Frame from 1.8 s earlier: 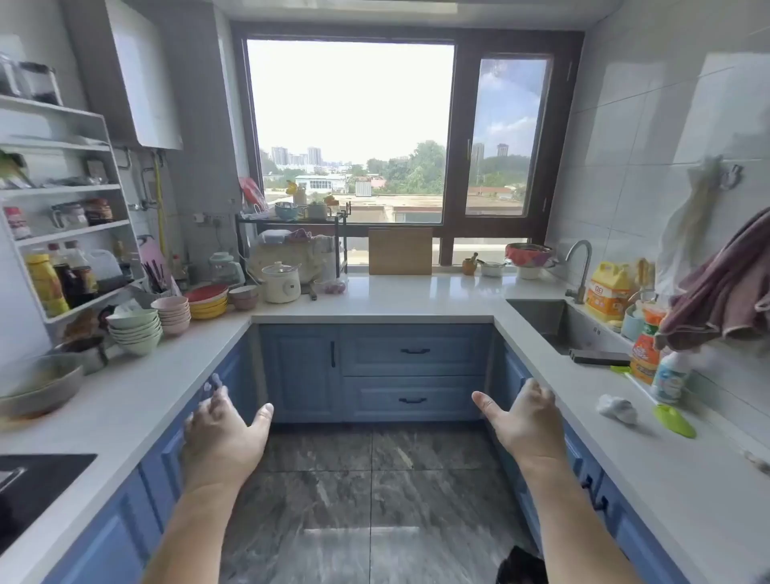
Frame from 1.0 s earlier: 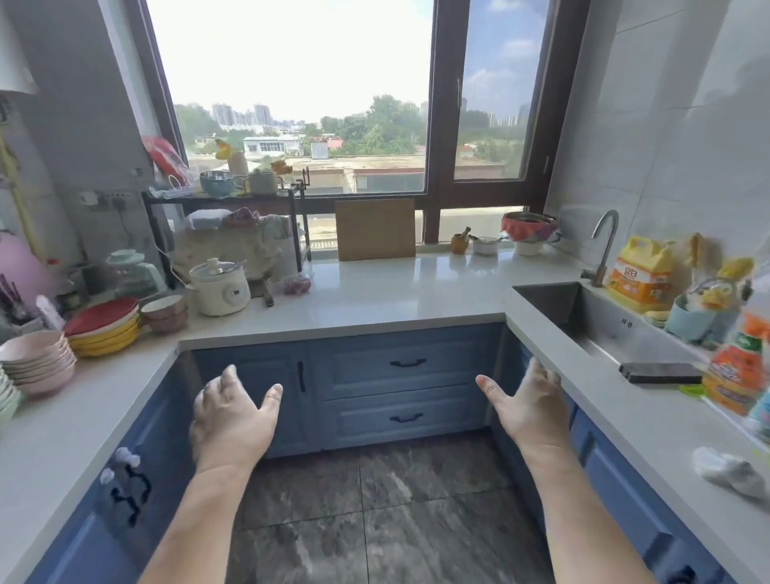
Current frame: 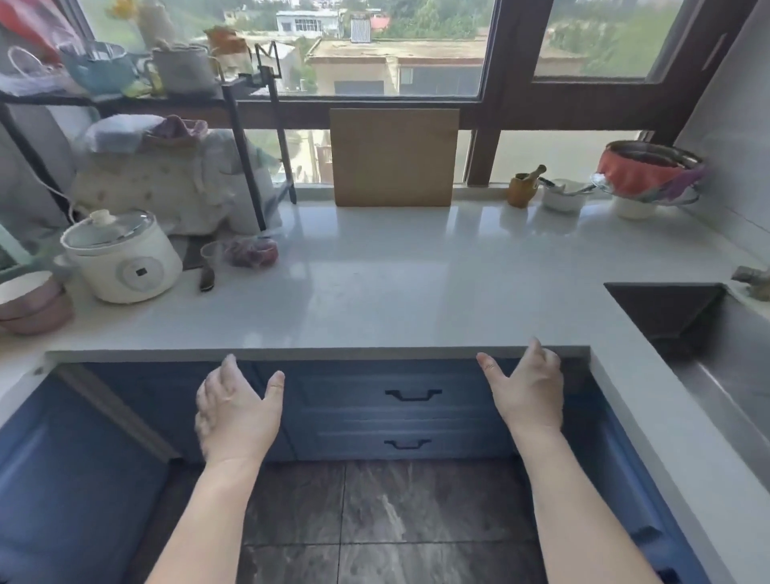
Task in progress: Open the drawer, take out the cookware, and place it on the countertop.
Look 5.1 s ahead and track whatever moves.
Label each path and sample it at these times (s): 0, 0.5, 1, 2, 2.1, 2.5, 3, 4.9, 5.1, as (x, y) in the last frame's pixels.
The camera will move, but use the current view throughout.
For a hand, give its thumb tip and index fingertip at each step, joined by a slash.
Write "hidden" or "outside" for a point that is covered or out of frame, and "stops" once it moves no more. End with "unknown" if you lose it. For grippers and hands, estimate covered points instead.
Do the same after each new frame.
blue drawer with wire rack: (413, 391) (413, 391) (413, 391) (413, 391) (413, 391) (415, 396) (423, 440) (425, 546) (422, 550)
left hand: (275, 371)/(224, 355) (294, 359)/(260, 349) (293, 400)/(262, 389) (337, 389)/(313, 377) (337, 395)/(314, 385) (325, 402)/(299, 393) (335, 424)/(278, 417) (347, 500)/(287, 532) (356, 515)/(301, 559)
right hand: (484, 354)/(535, 344) (429, 366)/(460, 362) (391, 402)/(409, 392) (432, 397)/(444, 389) (408, 404)/(418, 392) (394, 404)/(410, 400) (453, 447)/(475, 433) (532, 528)/(592, 512) (532, 528)/(591, 511)

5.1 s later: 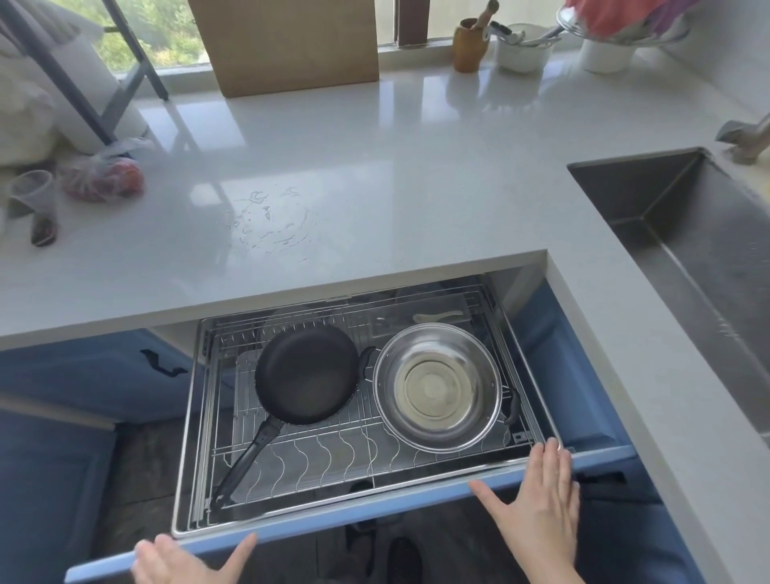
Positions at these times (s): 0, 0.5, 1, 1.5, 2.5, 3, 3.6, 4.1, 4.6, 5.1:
blue drawer with wire rack: (359, 512) (363, 458) stops
two-handled stainless steel basin: (438, 388) (438, 388) (436, 386) (429, 387) (461, 363) (458, 240) (436, 186) stops
left hand: (257, 516)/(210, 561) (365, 424)/(348, 350) (365, 403)/(370, 336) (370, 401)/(383, 329) (388, 406)/(378, 310) (383, 274)/(379, 188) (370, 205)/(375, 158) (335, 268)/(325, 218) (292, 419)/(253, 374) (294, 432)/(251, 375)
right hand: (474, 480)/(541, 441) (482, 441)/(505, 374) (484, 442)/(502, 368) (487, 447)/(494, 366) (547, 406)/(534, 295) (542, 279)/(527, 181) (503, 215)/(491, 171) (456, 259)/(457, 203) (366, 396)/(369, 339) (355, 394)/(339, 333)

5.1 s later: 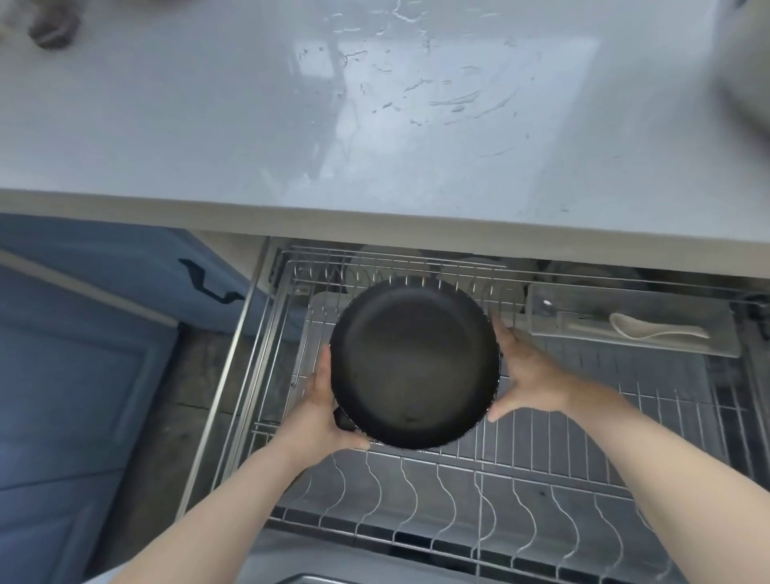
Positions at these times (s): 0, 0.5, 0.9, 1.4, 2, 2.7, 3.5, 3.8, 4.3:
blue drawer with wire rack: (463, 536) (463, 536) (463, 536) (463, 536) (463, 536) (463, 536) (463, 536) (463, 536) outside
black frying pan: (415, 362) (439, 382) (506, 444) (542, 472) (414, 82) (418, 82) (413, 64) stops
left hand: (372, 448)/(327, 339) (380, 456)/(370, 346) (409, 553)/(405, 373) outside/(154, 220) (243, 138)/outside (280, 121)/outside outside outside outside
right hand: (482, 422)/(476, 311) (517, 455)/(501, 327) outside/(606, 385) unknown

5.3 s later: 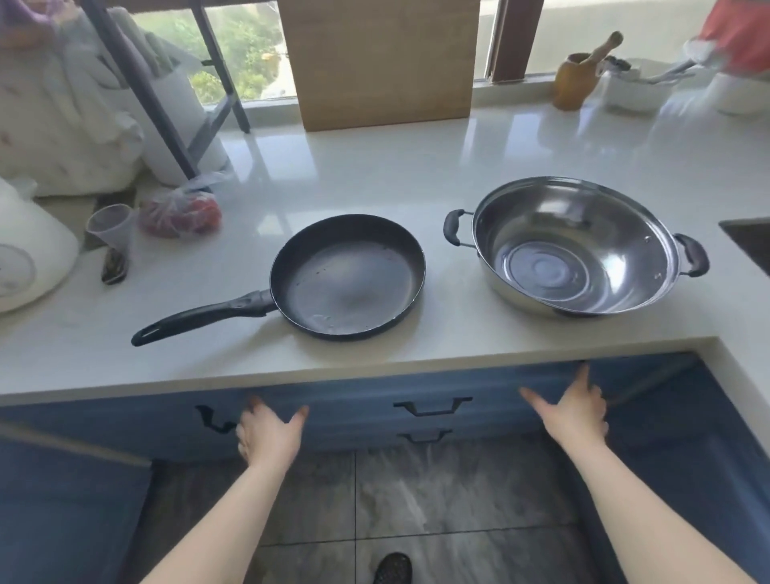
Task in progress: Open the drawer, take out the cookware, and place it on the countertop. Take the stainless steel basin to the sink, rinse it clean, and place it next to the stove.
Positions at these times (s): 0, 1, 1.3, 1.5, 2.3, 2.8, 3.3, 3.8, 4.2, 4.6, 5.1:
blue drawer with wire rack: (432, 403) (451, 390) (451, 390) hidden hidden hidden hidden hidden hidden hidden hidden
two-handled stainless steel basin: (574, 247) (574, 247) (574, 247) (566, 247) (626, 223) outside outside outside outside outside outside
left hand: (302, 404)/(247, 401) (498, 384)/(472, 301) (496, 264)/(473, 179) (488, 263)/(471, 183) (551, 236)/(535, 149) outside outside (736, 320)/outside outside outside outside
right hand: (521, 388)/(589, 366) (659, 368)/(766, 339) (687, 317)/(769, 237) (670, 294)/(700, 208) (724, 276)/(724, 188) outside outside outside outside outside outside

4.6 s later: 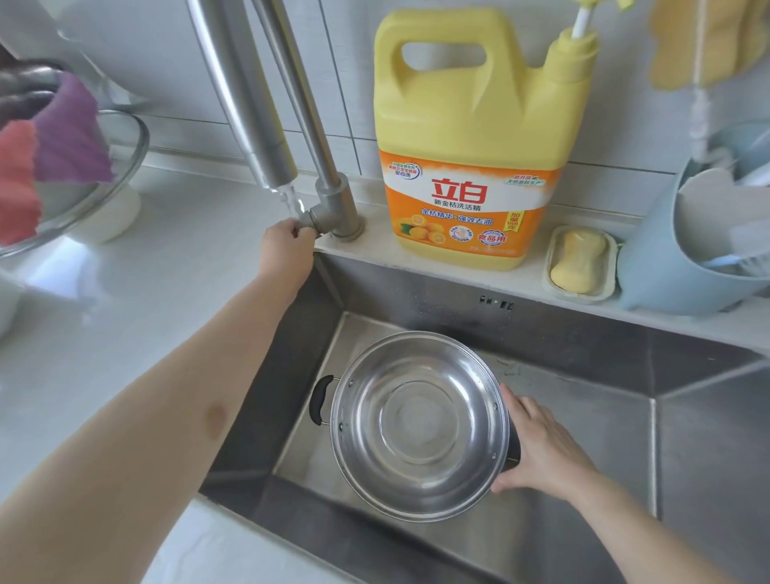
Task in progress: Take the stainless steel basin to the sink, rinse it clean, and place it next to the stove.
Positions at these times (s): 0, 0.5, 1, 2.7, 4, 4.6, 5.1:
two-handled stainless steel basin: (419, 426) (419, 426) (418, 424) (377, 409) (462, 406) (350, 414) (411, 382)
left hand: (301, 237)/(315, 241) (328, 287)/(313, 275) (337, 458)/(346, 355) (218, 419)/(264, 282) (339, 467)/(335, 309) (191, 437)/(265, 261) (296, 468)/(293, 298)
right hand: (486, 491)/(503, 377) (486, 491)/(504, 373) (490, 494)/(499, 379) (543, 489)/(481, 320) (608, 486)/(590, 307) (489, 507)/(476, 347) (581, 421)/(506, 213)

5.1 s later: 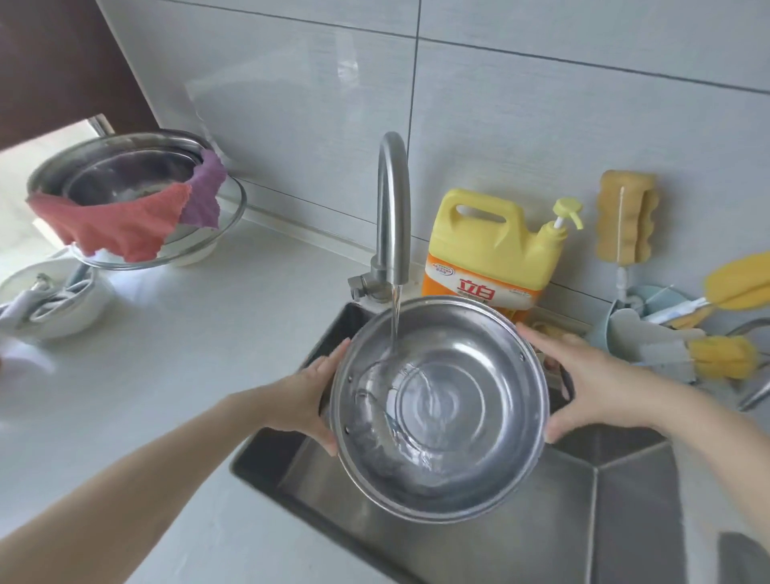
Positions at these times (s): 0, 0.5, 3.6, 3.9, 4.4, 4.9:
two-handled stainless steel basin: (439, 408) (394, 423) (378, 407) (432, 389) (506, 369) (400, 389)
left hand: (352, 457)/(356, 341) (297, 430)/(342, 315) (285, 421)/(314, 304) (344, 412)/(326, 324) (373, 372)/(350, 324) (317, 413)/(290, 355)
right hand: (540, 444)/(510, 316) (474, 506)/(487, 387) (452, 488)/(479, 374) (524, 469)/(537, 367) (635, 446)/(669, 393) (508, 468)/(506, 371)

